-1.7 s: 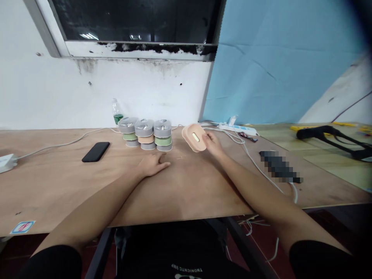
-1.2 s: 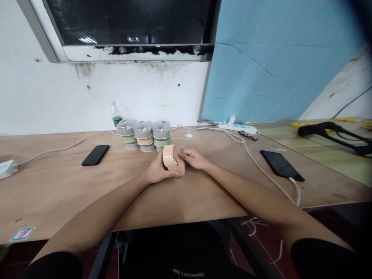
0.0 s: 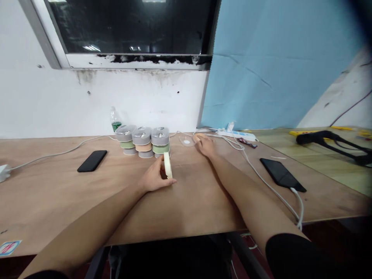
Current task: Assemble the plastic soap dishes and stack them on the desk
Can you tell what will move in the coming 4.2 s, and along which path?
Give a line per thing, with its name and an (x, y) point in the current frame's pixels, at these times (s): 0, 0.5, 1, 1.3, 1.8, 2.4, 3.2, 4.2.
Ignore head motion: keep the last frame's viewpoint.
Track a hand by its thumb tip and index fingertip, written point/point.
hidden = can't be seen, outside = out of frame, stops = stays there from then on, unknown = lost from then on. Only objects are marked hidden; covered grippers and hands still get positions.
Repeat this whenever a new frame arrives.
cream soap dish base: (167, 166) (166, 165) (161, 162) (161, 158) (217, 124) (209, 142) (211, 144) (211, 144)
gray soap dish shell: (160, 139) (160, 139) (160, 139) (160, 139) (160, 139) (160, 139) (158, 138) (159, 161)
clear soap dish lid: (160, 133) (160, 133) (160, 133) (160, 133) (160, 133) (160, 133) (158, 132) (163, 156)
left hand: (175, 181)/(169, 156) (174, 180)/(168, 154) (165, 166)/(163, 156) (164, 167)/(160, 150) (173, 179)/(173, 162) (172, 180)/(173, 170) (172, 180)/(173, 171) (165, 168)/(168, 154)
right hand: (198, 142)/(197, 138) (186, 149)/(187, 141) (177, 178)/(174, 159) (170, 174)/(169, 171) (213, 137)/(215, 133) (214, 148)/(211, 145) (158, 141)/(161, 130) (179, 169)/(176, 153)

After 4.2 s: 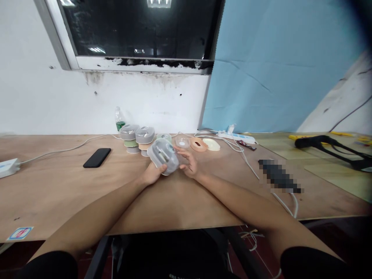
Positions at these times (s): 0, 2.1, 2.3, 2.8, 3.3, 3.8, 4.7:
gray soap dish shell: (162, 158) (170, 166) (170, 165) (168, 164) (170, 163) (173, 167) (203, 138)
clear soap dish lid: (166, 153) (183, 142) stops
cream soap dish base: hidden hidden hidden hidden (166, 155) (161, 152) (169, 162)
left hand: (168, 165)/(170, 153) (174, 171)/(172, 171) (173, 169)/(173, 169) (175, 177)/(175, 166) (168, 165)/(166, 149) (165, 159)/(162, 147) (174, 178)/(166, 149)
right hand: (181, 166)/(178, 152) (182, 146)/(183, 141) (185, 144)/(185, 139) (173, 159)/(171, 149) (175, 159)/(170, 148) (180, 160)/(176, 153) (205, 143)/(205, 142)

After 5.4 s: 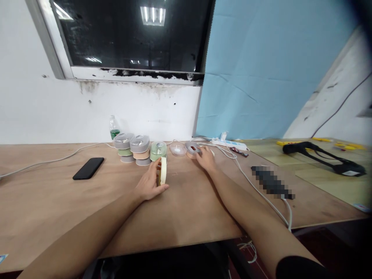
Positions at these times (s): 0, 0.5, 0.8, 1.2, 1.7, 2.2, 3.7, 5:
cream soap dish base: (163, 170) (166, 174) (202, 137) (214, 141) (208, 148) stops
green soap dish shell: (158, 151) (158, 151) (158, 151) (158, 151) (158, 151) (158, 151) (153, 162) (159, 166)
clear soap dish lid: (158, 146) (158, 146) (158, 146) (158, 146) (158, 146) (158, 146) (161, 155) (178, 147)
left hand: (168, 185)/(161, 158) (169, 185)/(167, 164) (165, 179)/(163, 161) (168, 183)/(168, 171) (169, 186)/(170, 177) (169, 187)/(170, 179) (157, 165)/(160, 162) (166, 173)/(164, 162)
right hand: (197, 152)/(196, 148) (173, 175)/(168, 168) (212, 144)/(212, 139) (219, 146)/(224, 147) (211, 151)/(215, 149) (212, 150)/(217, 148) (167, 171)/(167, 157) (182, 151)/(186, 146)

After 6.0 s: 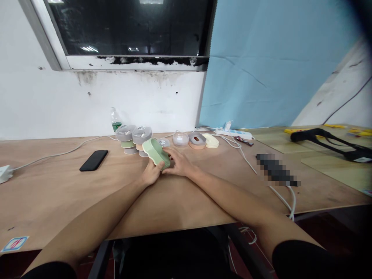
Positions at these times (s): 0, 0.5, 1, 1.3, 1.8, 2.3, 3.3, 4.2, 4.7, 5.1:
green soap dish shell: (156, 153) (161, 147) (207, 129) (198, 137) stops
cream soap dish base: hidden (153, 154) (159, 156) (161, 158) (162, 158) (162, 158) (215, 119) (210, 139) stops
gray soap dish shell: (164, 144) (164, 144) (164, 144) (164, 144) (164, 144) (164, 144) (164, 144) (164, 144) (164, 144) (170, 158)
clear soap dish lid: (164, 142) (164, 142) (164, 142) (164, 142) (164, 142) (164, 142) (164, 142) (164, 142) (164, 142) (171, 153)
left hand: (163, 160)/(163, 153) (166, 161)/(165, 156) (170, 169)/(169, 160) (172, 172)/(172, 162) (172, 173)/(171, 160) (172, 172)/(171, 161) (175, 179)/(172, 155) (175, 179)/(177, 165) (175, 179)/(176, 168) (172, 171)/(171, 158)
right hand: (163, 174)/(162, 151) (168, 162)/(168, 153) (205, 136)/(207, 135) (200, 136)/(201, 139) (197, 138)/(200, 145) (197, 138)/(199, 143) (209, 134)/(213, 132) (211, 143)/(210, 141) (174, 153)/(171, 146) (169, 162)/(169, 148)

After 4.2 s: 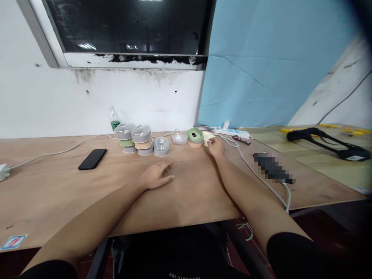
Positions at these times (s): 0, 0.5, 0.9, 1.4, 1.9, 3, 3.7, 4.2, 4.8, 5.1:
gray soap dish shell: (162, 148) (162, 148) (169, 156) (170, 167) (170, 167) (171, 167) (171, 166) (171, 166) (167, 157) (169, 152)
clear soap dish lid: (161, 143) (161, 143) (169, 151) (170, 149) (178, 139) stops
left hand: (174, 177)/(175, 164) (173, 177)/(174, 167) (171, 169)/(170, 156) (170, 168)/(164, 150) (170, 168)/(168, 160) (170, 169)/(169, 163) (170, 169)/(169, 164) (170, 169)/(169, 165) (170, 165)/(166, 160) (166, 160)/(165, 156)
right hand: (209, 142)/(209, 140) (172, 152)/(169, 145) (168, 161)/(168, 147) (175, 147)/(174, 141) (187, 138)/(185, 142) (172, 143)/(171, 135) (178, 142)/(180, 139) (180, 142)/(180, 136) (176, 158)/(173, 148) (178, 152)/(174, 144)

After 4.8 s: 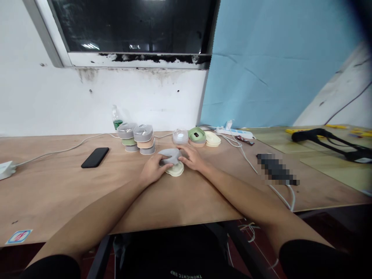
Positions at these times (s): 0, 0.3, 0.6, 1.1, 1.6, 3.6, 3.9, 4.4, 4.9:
gray soap dish shell: (170, 156) (170, 152) (173, 153) (192, 127) (198, 133) stops
cream soap dish base: (174, 168) (174, 168) (174, 168) (174, 168) (174, 166) hidden (219, 132) (213, 135) (213, 136)
left hand: (172, 164)/(168, 160) (168, 160)/(167, 155) (166, 159)/(168, 155) (169, 162)/(164, 145) (170, 169)/(169, 156) (170, 164)/(170, 156) (171, 165)/(171, 157) (173, 169)/(172, 161) (171, 168)/(170, 161)
right hand: (178, 158)/(175, 147) (180, 152)/(176, 144) (185, 153)/(177, 144) (191, 139)/(194, 137) (198, 136)/(197, 138) unknown

